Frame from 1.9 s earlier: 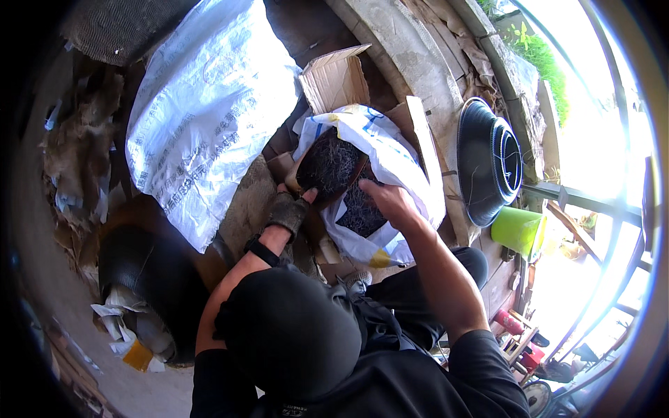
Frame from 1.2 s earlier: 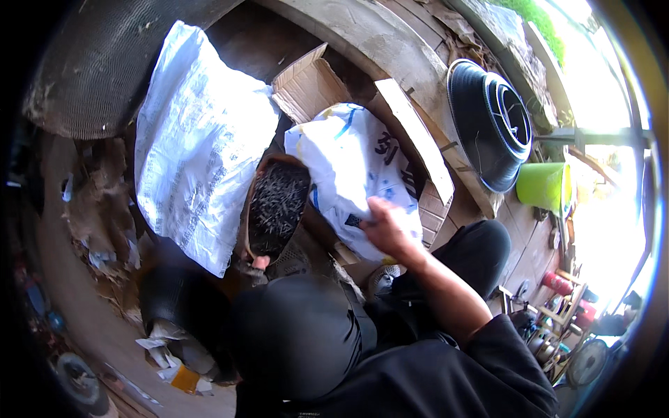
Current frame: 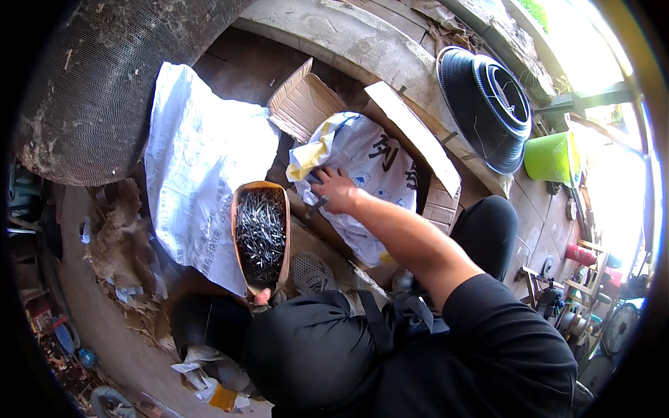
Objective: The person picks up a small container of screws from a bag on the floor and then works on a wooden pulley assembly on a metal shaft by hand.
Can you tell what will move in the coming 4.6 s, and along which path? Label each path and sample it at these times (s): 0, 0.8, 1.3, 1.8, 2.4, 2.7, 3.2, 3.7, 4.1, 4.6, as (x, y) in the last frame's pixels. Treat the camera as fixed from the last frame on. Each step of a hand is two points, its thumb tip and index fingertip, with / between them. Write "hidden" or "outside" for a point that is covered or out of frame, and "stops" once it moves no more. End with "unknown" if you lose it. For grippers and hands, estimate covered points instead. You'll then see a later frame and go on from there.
orange scoop container of screws: (261, 235) (262, 223) (260, 212) hidden hidden hidden hidden hidden hidden hidden
white bag with blue and yellow print: (355, 183) (353, 177) (344, 170) (344, 170) (344, 170) (344, 170) (344, 170) (344, 170) hidden hidden
left hand: (264, 290)/(261, 278) (263, 279)/(261, 265) (240, 288)/(239, 266) (241, 401)/(260, 302) unknown
right hand: (325, 201)/(312, 187) (342, 221)/(343, 210) (380, 167)/(378, 162) (550, 159)/(547, 154) unknown

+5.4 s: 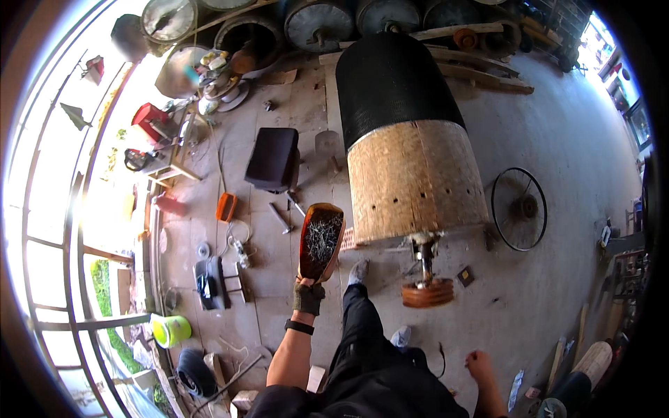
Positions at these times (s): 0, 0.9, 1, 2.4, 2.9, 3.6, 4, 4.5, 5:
orange scoop container of screws: (321, 241) (329, 152) (326, 153) (320, 144) stops
left hand: (312, 276)/(313, 275) (326, 175)/(330, 178) (328, 175)/(331, 178) (355, 322)/(353, 315) (467, 331)/(464, 332) (434, 352)/(431, 344) (429, 351)/(422, 343) (421, 330)/(411, 326) (404, 276)/(402, 276)
right hand: (468, 358)/(469, 361) (434, 337)/(437, 337) (434, 334)/(436, 334) (440, 364)/(442, 364) (432, 350)/(434, 347) (418, 340)/(421, 336) (420, 338)/(423, 336) (414, 330)/(417, 329) (409, 331)/(412, 329)

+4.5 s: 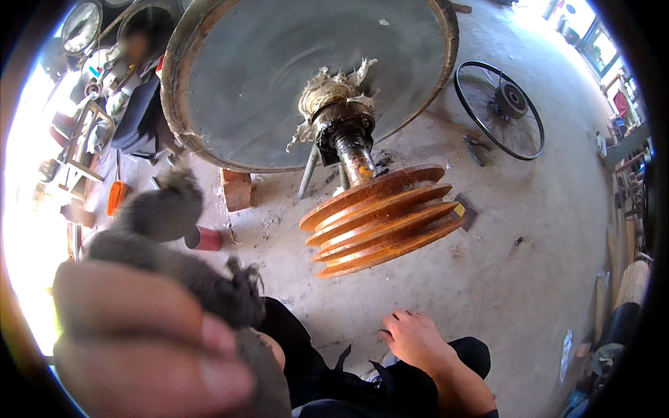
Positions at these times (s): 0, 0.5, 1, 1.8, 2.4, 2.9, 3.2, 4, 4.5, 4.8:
left hand: (225, 409)/(199, 346) (273, 168)/(277, 179) (283, 169)/(286, 188) (293, 160)/(290, 165) (300, 157)/(298, 163) (293, 153)/(294, 160) (295, 154)/(296, 159) (300, 157)/(300, 163) (303, 157)/(303, 164) unknown
right hand: (387, 333)/(395, 328) (375, 339)/(382, 332) (382, 332)/(386, 328) (383, 329)/(390, 320) (391, 323)/(398, 318) (384, 327)/(392, 320) stops

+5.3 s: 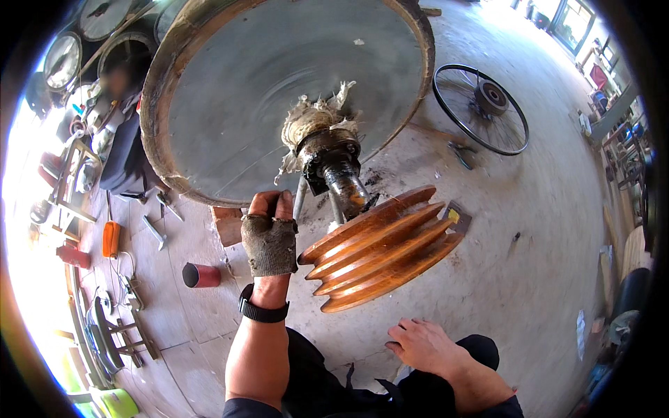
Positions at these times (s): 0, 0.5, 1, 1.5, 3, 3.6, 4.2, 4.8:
left hand: (286, 194)/(285, 198) (263, 193)/(264, 195) (262, 198)/(263, 199) (295, 216)/(292, 217) (312, 215)/(310, 216) (310, 214)/(310, 213) (281, 204)/(289, 210) (318, 248)/(295, 228)
right hand: (391, 346)/(397, 340) (389, 342)/(395, 337) (407, 344)/(412, 338) (407, 155)/(393, 150) (367, 162)/(332, 157) (366, 166)/(344, 160) (451, 289)/(462, 280) (369, 343)/(384, 338)

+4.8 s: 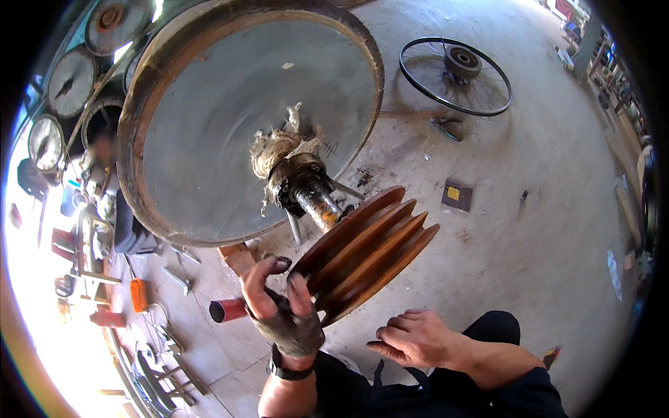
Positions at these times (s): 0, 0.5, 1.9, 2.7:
left hand: (291, 277)/(269, 263) (345, 313)/(279, 283) (315, 308)/(284, 288) (308, 324)/(289, 300)
right hand: (374, 346)/(387, 340) (401, 325)/(410, 321) (435, 326)/(431, 313) (421, 343)/(427, 332)

